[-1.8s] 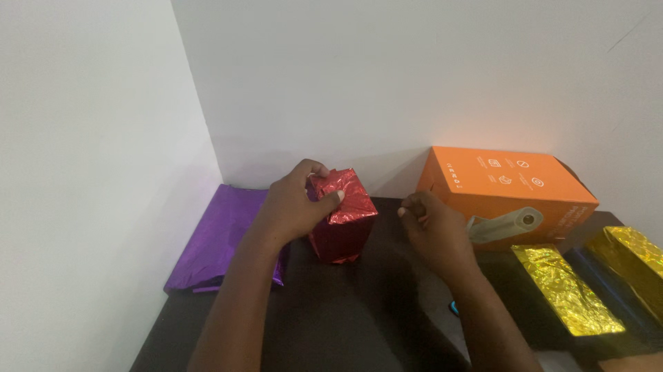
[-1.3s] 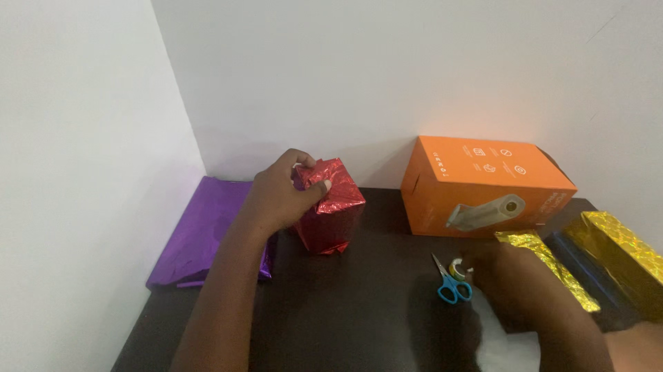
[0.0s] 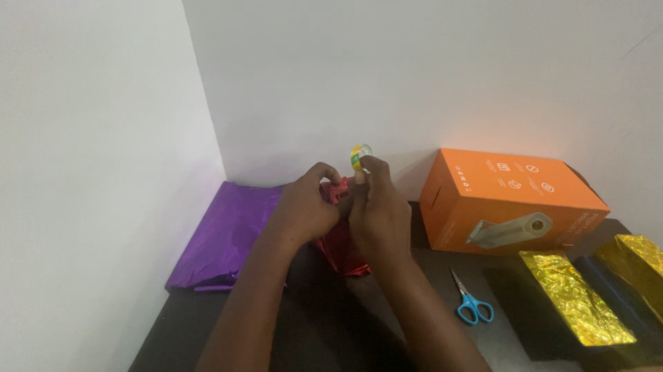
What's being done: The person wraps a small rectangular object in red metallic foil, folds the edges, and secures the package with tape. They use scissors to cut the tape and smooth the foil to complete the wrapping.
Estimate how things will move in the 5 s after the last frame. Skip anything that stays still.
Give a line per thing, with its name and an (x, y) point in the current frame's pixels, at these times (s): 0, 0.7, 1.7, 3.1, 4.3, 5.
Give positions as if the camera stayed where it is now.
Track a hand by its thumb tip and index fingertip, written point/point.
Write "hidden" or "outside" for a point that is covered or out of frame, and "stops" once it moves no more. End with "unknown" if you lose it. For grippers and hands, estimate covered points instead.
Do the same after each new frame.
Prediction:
small tape roll with yellow-green core: (360, 157) (368, 162) (369, 164) (375, 161) (379, 159) (386, 163)
left hand: (356, 200)/(336, 186) (352, 203)/(333, 187) (351, 207)/(334, 189) (345, 188)/(339, 188) (343, 201)/(334, 176) (344, 196)/(346, 193)
right hand: (362, 178)/(368, 161) (366, 176)/(370, 167) (370, 174)/(372, 171) (373, 172)/(377, 166) (375, 174)/(381, 165) (382, 178)/(389, 170)

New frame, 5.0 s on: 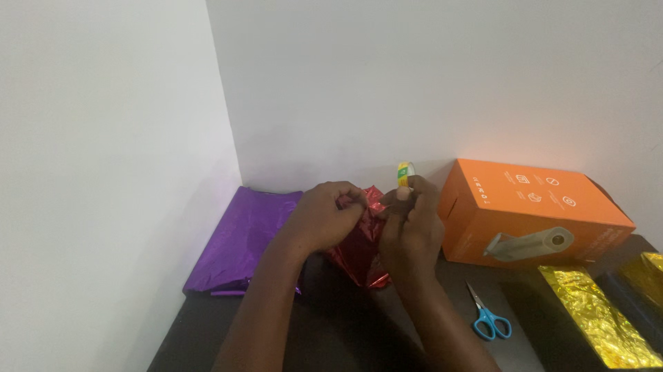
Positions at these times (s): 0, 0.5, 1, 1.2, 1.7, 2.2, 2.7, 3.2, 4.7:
small tape roll with yellow-green core: (405, 174) (397, 182) (384, 174) (381, 176) (375, 181) (379, 185) hidden hidden hidden
left hand: (361, 205)/(363, 202) (359, 213)/(361, 199) (364, 218)/(356, 199) (361, 218)/(355, 198) (362, 172)/(361, 174) (360, 172)/(358, 180) (350, 179)/(347, 188) (348, 190)/(350, 200) (376, 222)/(366, 183)
right hand: (401, 189)/(407, 180) (395, 198)/(401, 187) (387, 187)/(389, 178) (387, 190)/(387, 179) (390, 201)/(382, 183) (379, 189)/(385, 184) (380, 189)/(391, 200) (380, 189)/(389, 202) (383, 187)/(389, 188)

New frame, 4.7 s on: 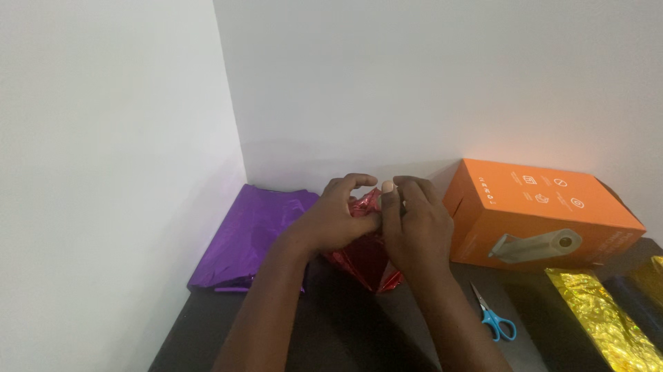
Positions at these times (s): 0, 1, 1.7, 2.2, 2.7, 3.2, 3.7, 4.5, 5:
box wrapped in red foil: (367, 243) (371, 244) (374, 244) (373, 244) (372, 243) (373, 240) (382, 231) (387, 221) (391, 224)
small tape roll with yellow-green core: hidden (391, 204) (420, 246) (420, 250) (420, 254) (416, 256) (394, 251) (383, 237) (399, 243)
left hand: (381, 221)/(371, 181) (384, 220)/(385, 202) (384, 222)/(384, 199) (378, 215)/(386, 202) (373, 207)/(388, 201) (369, 201)/(376, 191) (353, 179)/(360, 190) (390, 239)/(356, 217) (400, 249)/(379, 234)
right hand: (388, 186)/(394, 187) (391, 199)/(405, 199) (414, 248)/(396, 222) (411, 252)/(392, 227) (412, 256)/(393, 230) (406, 257)/(399, 220) (383, 272)/(386, 215) (400, 252)/(392, 188) (392, 263)/(385, 187)

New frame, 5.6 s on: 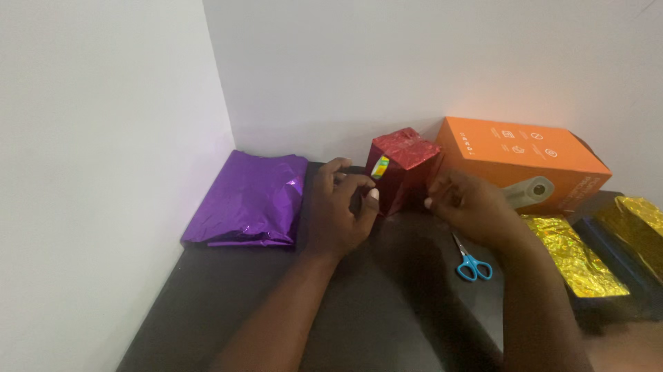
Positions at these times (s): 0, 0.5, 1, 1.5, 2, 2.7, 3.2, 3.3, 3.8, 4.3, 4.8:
small tape roll with yellow-green core: (380, 167) (380, 167) (370, 165) (367, 164) stops
blue-handled scissors: (468, 260) (471, 262) (400, 253) (421, 178) (408, 170) (396, 170) (397, 168) (398, 170) (401, 170) (404, 174) (405, 174)
left hand: (375, 193)/(365, 183) (375, 188)/(353, 165) (371, 175)/(361, 167) (366, 172)/(363, 166) (367, 171)/(363, 168) (369, 171)/(365, 168) (366, 172)/(364, 168) (367, 173)/(364, 169) (363, 173)/(358, 168) stops
right hand: (428, 204)/(432, 196) (454, 259)/(470, 245) (398, 251)/(395, 241) (410, 187)/(426, 187) (399, 169)/(412, 170) (390, 172)/(400, 163) (389, 169)/(400, 165) (392, 168)/(401, 166) (394, 168)/(404, 166) (396, 170)/(409, 173) (397, 170)/(411, 173)

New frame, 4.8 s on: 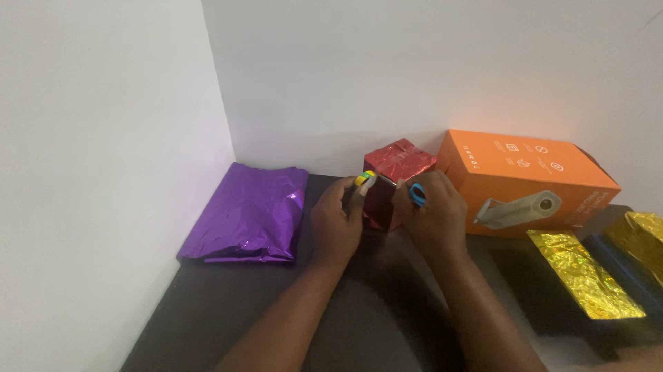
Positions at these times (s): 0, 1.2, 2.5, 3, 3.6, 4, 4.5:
box wrapped in red foil: (397, 183) (397, 183) (397, 183) (397, 183) (397, 183) (399, 183) (370, 178)
small tape roll with yellow-green core: (365, 181) (365, 180) (356, 183) (351, 179) (333, 200) (331, 204) (324, 207)
blue-handled scissors: (408, 190) (406, 190) (414, 188) (415, 204) (424, 247) (420, 246) (414, 245)
left hand: (362, 187)/(357, 179) (363, 186)/(357, 179) (350, 189)/(345, 179) (347, 189)/(341, 181) (340, 209)/(330, 200) (342, 202)/(330, 190) (299, 141)/(325, 141)
right hand: (399, 185)/(414, 188) (398, 183)/(406, 182) (408, 179)/(414, 174) (409, 197)/(415, 195) (419, 219)/(438, 211) (389, 200)/(416, 173) (416, 178)/(422, 170)

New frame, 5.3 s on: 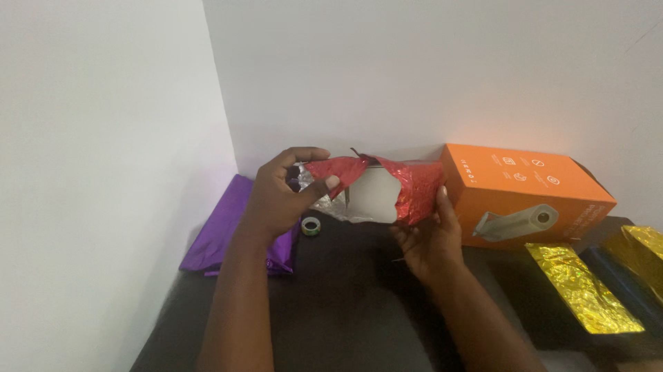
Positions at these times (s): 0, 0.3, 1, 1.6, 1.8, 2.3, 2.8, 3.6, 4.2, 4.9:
box wrapped in red foil: (373, 190) (385, 167) (390, 192) (391, 208) (388, 210) (374, 228) (368, 225) (375, 213) stops
left hand: (329, 177)/(321, 159) (288, 140)/(283, 148) (388, 221)/(335, 149) (399, 193)/(379, 171) (384, 188)/(365, 191) (369, 168)/(356, 137) (391, 152)/(393, 150) (393, 185)/(376, 174) (373, 219)/(359, 182) (377, 203)/(365, 176)
right hand: (445, 190)/(411, 187) (424, 204)/(421, 177) (416, 213)/(437, 171) (377, 234)/(404, 180) (379, 231)/(407, 181) (384, 254)/(384, 204) (378, 244)/(381, 202) (381, 229)/(390, 189) (394, 217)/(403, 171) (396, 213)/(402, 170)

